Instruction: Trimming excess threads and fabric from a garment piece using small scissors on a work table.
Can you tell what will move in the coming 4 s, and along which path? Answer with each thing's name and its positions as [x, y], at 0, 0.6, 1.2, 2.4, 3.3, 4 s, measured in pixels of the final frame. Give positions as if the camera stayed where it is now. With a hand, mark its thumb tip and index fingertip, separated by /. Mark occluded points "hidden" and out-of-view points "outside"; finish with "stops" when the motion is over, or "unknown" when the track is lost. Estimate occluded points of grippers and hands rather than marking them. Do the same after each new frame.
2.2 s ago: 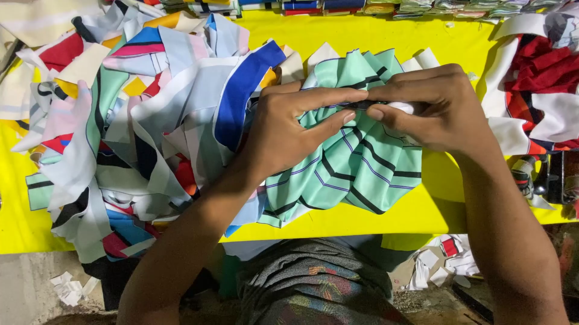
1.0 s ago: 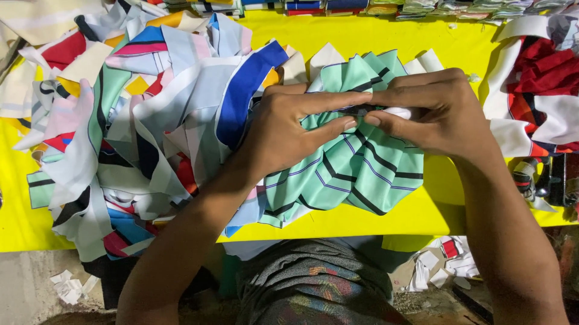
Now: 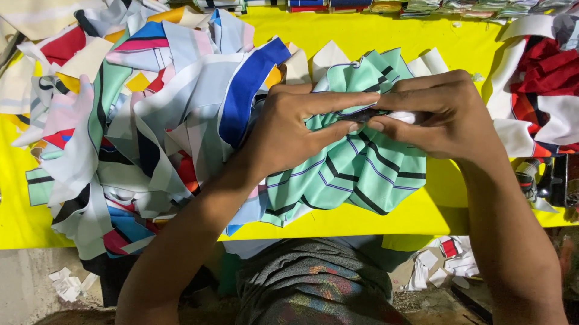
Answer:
small thread snips with white handle: [389, 116] [388, 113] [392, 108] [393, 103] [388, 109] [387, 110]
left hand: [355, 125]/[370, 95] [357, 124]/[372, 90] [356, 118]/[371, 79] [346, 113]/[358, 85] [350, 119]/[367, 91] [349, 120]/[367, 90]
right hand: [369, 125]/[365, 111] [366, 123]/[366, 112] [375, 116]/[371, 105] [375, 113]/[369, 100] [368, 119]/[365, 104] [368, 119]/[363, 107]

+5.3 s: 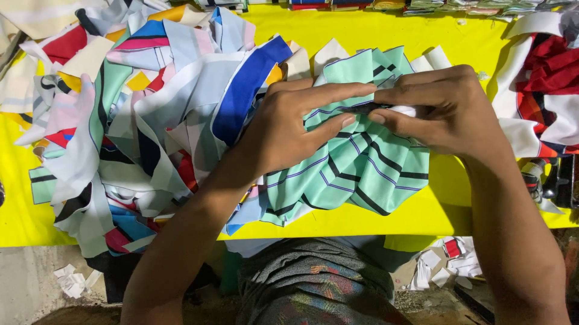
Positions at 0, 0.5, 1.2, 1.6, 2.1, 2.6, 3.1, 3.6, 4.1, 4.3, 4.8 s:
mint green striped fabric: [351, 144] [352, 144] [351, 144] [352, 144] [352, 144] [351, 145] [351, 145] [351, 145] [349, 138] [349, 142] [354, 132]
small thread snips with white handle: [391, 110] [395, 108] [397, 111] [390, 113] [391, 114] [383, 116] [382, 116] [389, 117] [434, 74] [404, 101] [506, 62]
left hand: [351, 118]/[369, 86] [351, 119]/[369, 89] [351, 125]/[368, 89] [353, 126]/[371, 89] [352, 127]/[370, 86] [353, 127]/[372, 86] [353, 127]/[372, 86] [354, 126]/[371, 81] [338, 110]/[355, 43] [337, 123]/[359, 74] [337, 111]/[320, 102]
right hand: [371, 120]/[367, 104] [373, 120]/[371, 110] [377, 123]/[372, 112] [367, 123]/[373, 120] [368, 123]/[374, 120] [362, 128]/[370, 124] [361, 126]/[369, 122] [368, 128]/[360, 113] [449, 63]/[414, 54] [374, 109]/[359, 76] [453, 80]/[466, 61]

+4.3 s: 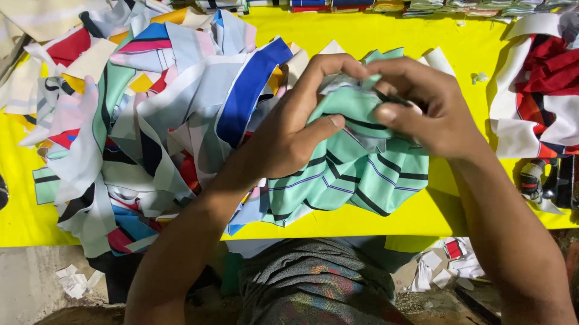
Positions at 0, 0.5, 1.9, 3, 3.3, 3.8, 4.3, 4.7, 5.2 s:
small thread snips with white handle: [405, 102] [507, 64] [453, 59] [399, 97] [398, 101] [395, 103] stops
left hand: [339, 124]/[361, 75] [339, 112]/[322, 104] [346, 108]/[359, 94] [347, 105]/[353, 81] [349, 106]/[356, 84] [353, 113]/[363, 89] [353, 111]/[363, 88] [352, 109]/[360, 87] [356, 113]/[365, 87]
right hand: [376, 110]/[360, 78] [454, 81]/[467, 63] [426, 58]/[427, 32] [395, 102]/[387, 96] [392, 106]/[387, 98] [382, 107]/[385, 102] [383, 110]/[384, 101] [385, 107]/[388, 102] [378, 108]/[381, 100]

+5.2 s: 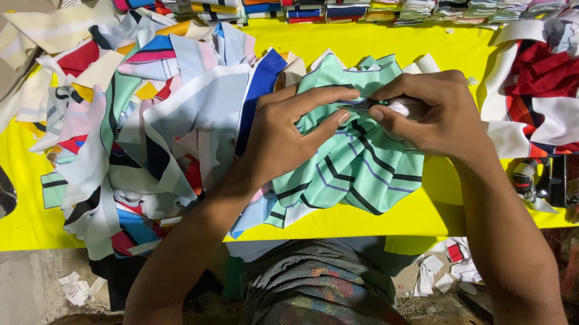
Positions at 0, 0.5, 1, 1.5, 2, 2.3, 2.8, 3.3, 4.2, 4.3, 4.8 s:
small thread snips with white handle: [383, 106] [382, 105] [383, 106] [379, 107] [374, 109] [375, 109] [373, 112] [371, 112] [371, 113] [372, 112] [371, 108]
right hand: [370, 110]/[373, 104] [370, 109]/[375, 105] [368, 110]/[374, 105] [365, 112]/[371, 107] [361, 115]/[365, 108] [362, 115]/[368, 107] [359, 115]/[365, 110] [356, 117]/[366, 110] [356, 118]/[363, 111] [356, 118]/[364, 112] [357, 114]/[363, 107]

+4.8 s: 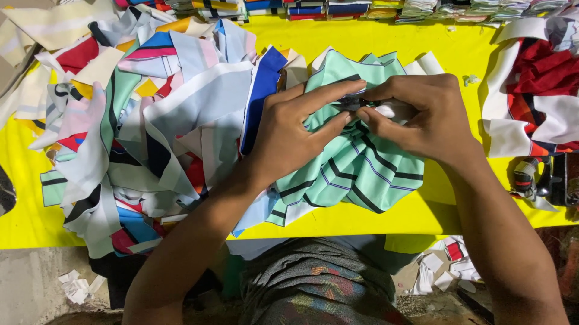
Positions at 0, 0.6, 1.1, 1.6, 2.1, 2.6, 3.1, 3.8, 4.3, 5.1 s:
mint green striped fabric: [351, 144] [351, 144] [351, 143] [350, 141] [343, 135] [346, 135] [347, 140] stops
small thread snips with white handle: [372, 106] [369, 109] [372, 109] [413, 83] [433, 80] [422, 75] [429, 71] [384, 105] [387, 104] [382, 111]
left hand: [350, 114]/[359, 82] [347, 117]/[362, 83] [351, 117]/[360, 82] [344, 122]/[365, 68] [327, 96]/[328, 90] [314, 91]/[341, 95] [334, 107]/[351, 103] [343, 115]/[346, 95] [343, 115]/[349, 98] [350, 121]/[358, 100]
right hand: [358, 112]/[364, 105] [353, 117]/[361, 109] [357, 116]/[362, 110] [392, 94]/[379, 54] [397, 86]/[417, 100] [389, 76]/[395, 81] [410, 74]/[407, 40] [375, 115]/[373, 101] [378, 112]/[375, 100] [366, 120]/[369, 111]

